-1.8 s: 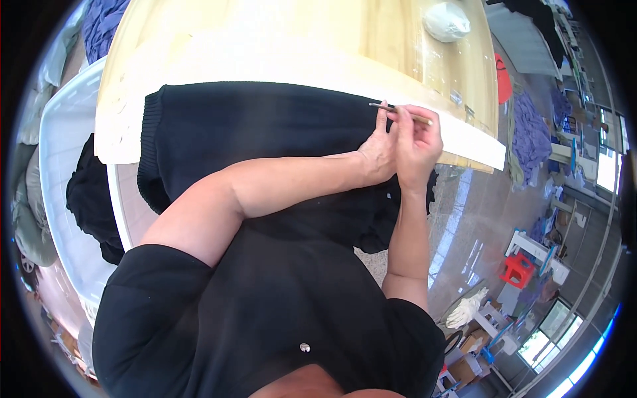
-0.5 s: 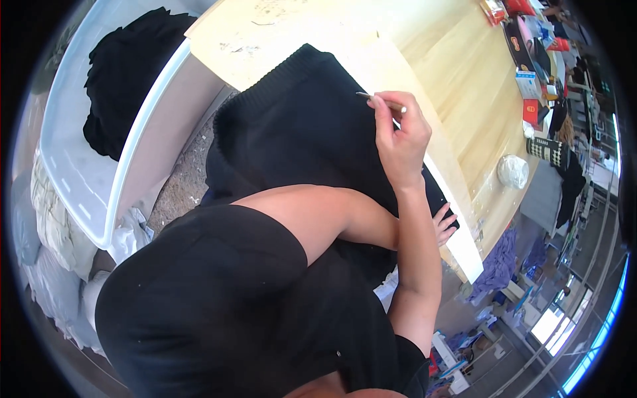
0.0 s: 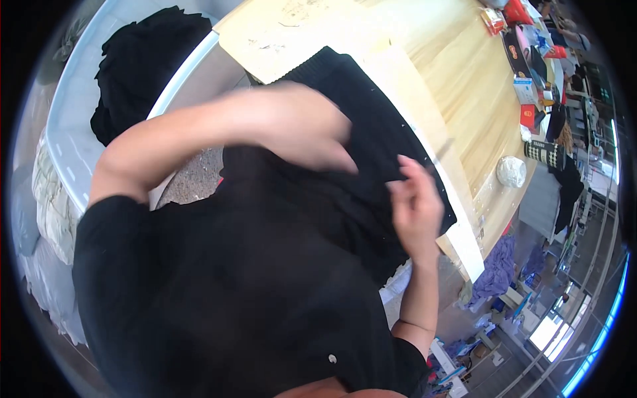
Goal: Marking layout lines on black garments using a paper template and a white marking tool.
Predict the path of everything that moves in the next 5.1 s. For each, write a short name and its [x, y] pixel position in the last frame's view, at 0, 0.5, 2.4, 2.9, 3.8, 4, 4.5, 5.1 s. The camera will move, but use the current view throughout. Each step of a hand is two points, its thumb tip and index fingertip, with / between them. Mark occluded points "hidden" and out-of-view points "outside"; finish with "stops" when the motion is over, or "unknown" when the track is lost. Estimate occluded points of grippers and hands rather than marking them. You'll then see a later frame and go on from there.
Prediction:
thin marking brush: [440, 154] hidden hidden [449, 157] [467, 202] [466, 203] [473, 213] [474, 214]
black knit garment: [368, 134] [464, 135] [513, 114] [437, 83] [425, 94] [425, 100] [430, 126] [431, 136]
left hand: [338, 163]/[313, 152] [314, 160]/[322, 145] unknown

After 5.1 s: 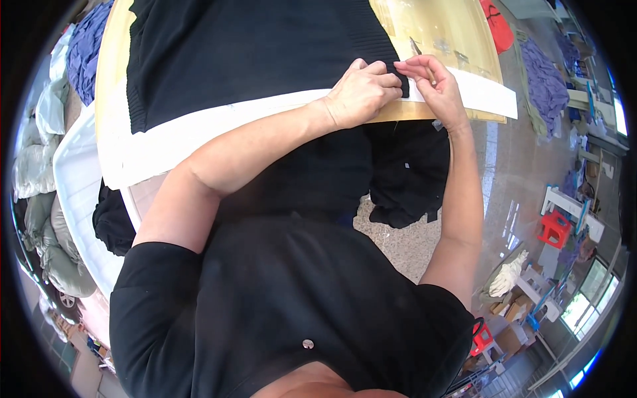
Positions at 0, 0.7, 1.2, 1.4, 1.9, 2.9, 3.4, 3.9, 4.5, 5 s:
thin marking brush: [417, 51] outside outside outside [414, 85] [251, 78] [159, 103] [147, 58] outside outside
black knit garment: [259, 55] [238, 25] [246, 51] [236, 56] [241, 55] [221, 54] [193, 48] [194, 75] [223, 56] [226, 56]
left hand: [380, 101]/[396, 94] [396, 143]/[404, 105] [393, 136]/[412, 109] [391, 134]/[412, 109] [395, 132]/[414, 108] [386, 102]/[390, 83] [423, 118]/[426, 101] [414, 115]/[418, 96] [393, 131]/[410, 109] [396, 125]/[410, 105]
right hand: [415, 74]/[407, 64] outside outside [482, 21]/[481, 23] [428, 81]/[431, 81] [267, 71]/[274, 63] [178, 91]/[181, 82] [175, 29]/[182, 18] outside [350, 94]/[343, 79]

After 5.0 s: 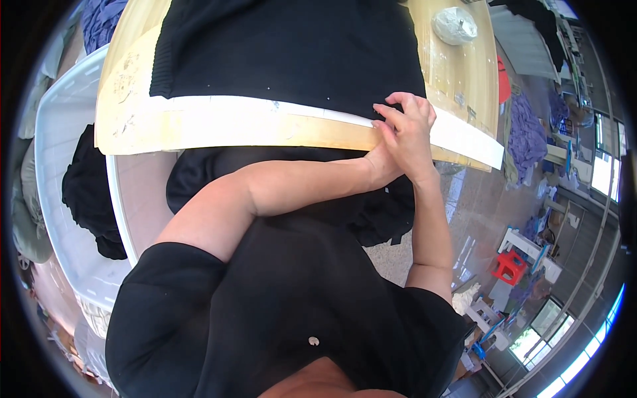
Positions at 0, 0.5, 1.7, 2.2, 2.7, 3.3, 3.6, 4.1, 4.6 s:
black knit garment: [289, 50] [280, 4] [88, 192] stops
black knit garment: hidden hidden [224, 192] [192, 218] [212, 236] [255, 193] [229, 191] [222, 186] [109, 311]
left hand: [405, 159]/[422, 144] [356, 137]/[400, 99] [121, 197]/[109, 183] [150, 213]/[148, 208] [171, 288]/[177, 288] [181, 185]/[191, 194] [178, 197]/[186, 191] [148, 204]/[149, 178] unknown
right hand: [382, 124]/[381, 109] [422, 132]/[437, 145] [336, 219]/[327, 195] [348, 234]/[338, 216] [306, 265]/[292, 258] [407, 222]/[413, 196] [332, 216]/[327, 176] [303, 155]/[307, 139] [249, 189]/[237, 166]

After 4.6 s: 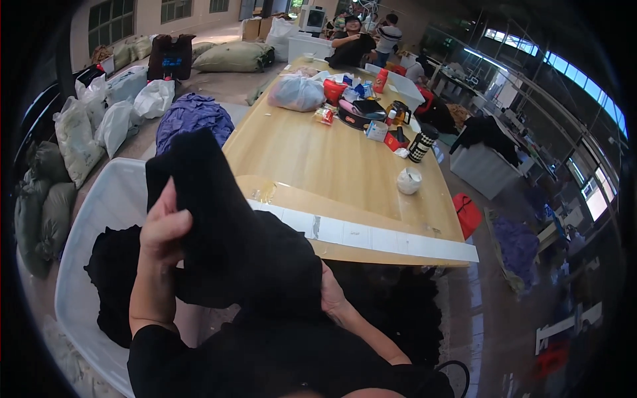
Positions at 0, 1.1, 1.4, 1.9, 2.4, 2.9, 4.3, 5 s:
thin marking brush: [413, 180] hidden hidden hidden hidden hidden [412, 182] [427, 175]
black knit garment: [234, 239] [354, 188] [397, 170] [355, 262] [306, 275] [315, 268] [311, 256] [306, 261]
right hand: [303, 270]/[296, 258] [466, 201]/[468, 194] [505, 168]/[510, 157] [446, 240]/[447, 230] [423, 239]/[423, 239] [413, 242]/[414, 242] [407, 183]/[413, 175] [436, 169]/[431, 172]

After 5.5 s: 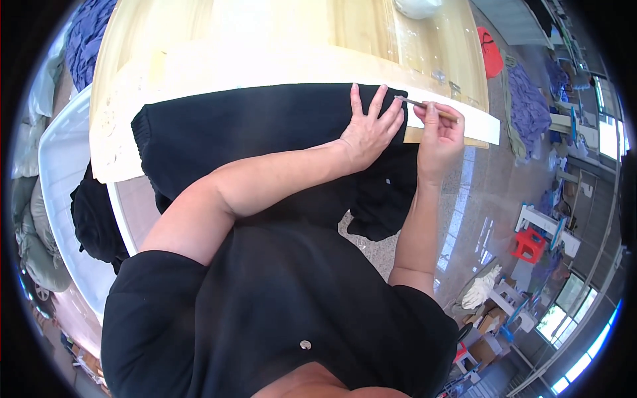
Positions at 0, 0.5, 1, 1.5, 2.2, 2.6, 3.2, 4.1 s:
thin marking brush: [426, 107] [391, 99] [310, 89] [241, 85] [306, 82] [222, 81] [178, 57] hidden
black knit garment: [254, 127] [244, 127] [235, 128] [235, 131] [241, 131] [245, 133] [242, 120] hidden
left hand: [381, 140]/[400, 114] [382, 141]/[397, 115] [375, 113]/[388, 100] [404, 131]/[408, 111] [400, 135]/[407, 115] [405, 134]/[410, 114] [406, 129]/[411, 106] [289, 206]/[305, 179]
right hand: [431, 108]/[436, 105] [393, 99]/[398, 94] [315, 93]/[318, 83] [238, 89]/[241, 82] [326, 68]/[320, 69] [231, 73]/[228, 65] [188, 57]/[187, 51] unknown

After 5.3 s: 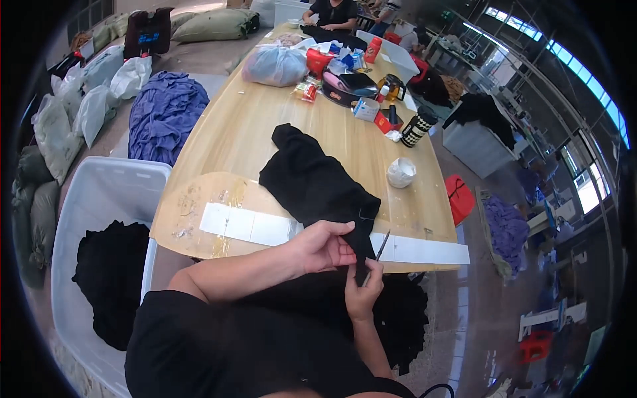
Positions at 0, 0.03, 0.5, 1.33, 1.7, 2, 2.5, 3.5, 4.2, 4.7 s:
thin marking brush: [382, 247] [385, 248] [435, 225] [365, 194] [294, 123] [391, 113] [388, 212] [401, 227] [406, 228] [415, 171]
black knit garment: [320, 187] [321, 186] [360, 211] [304, 148] [302, 137] [298, 131] [287, 183] [305, 206] [317, 208] [307, 198]
left hand: [353, 223]/[361, 231] [355, 224]/[362, 234] [384, 131]/[385, 133] [266, 135]/[273, 142] [262, 132]/[272, 140] [226, 86]/[234, 87] [222, 189]/[215, 192] [358, 242]/[363, 235] [384, 267]/[389, 258] [382, 293]/[391, 264]
right hand: [352, 267]/[364, 260] [354, 265]/[366, 258] [402, 244]/[413, 235] [358, 219]/[356, 210] [292, 153]/[291, 140] [376, 128]/[375, 119] [390, 235]/[382, 222] [403, 244]/[394, 235] [407, 249]/[398, 238] [417, 163]/[419, 165]

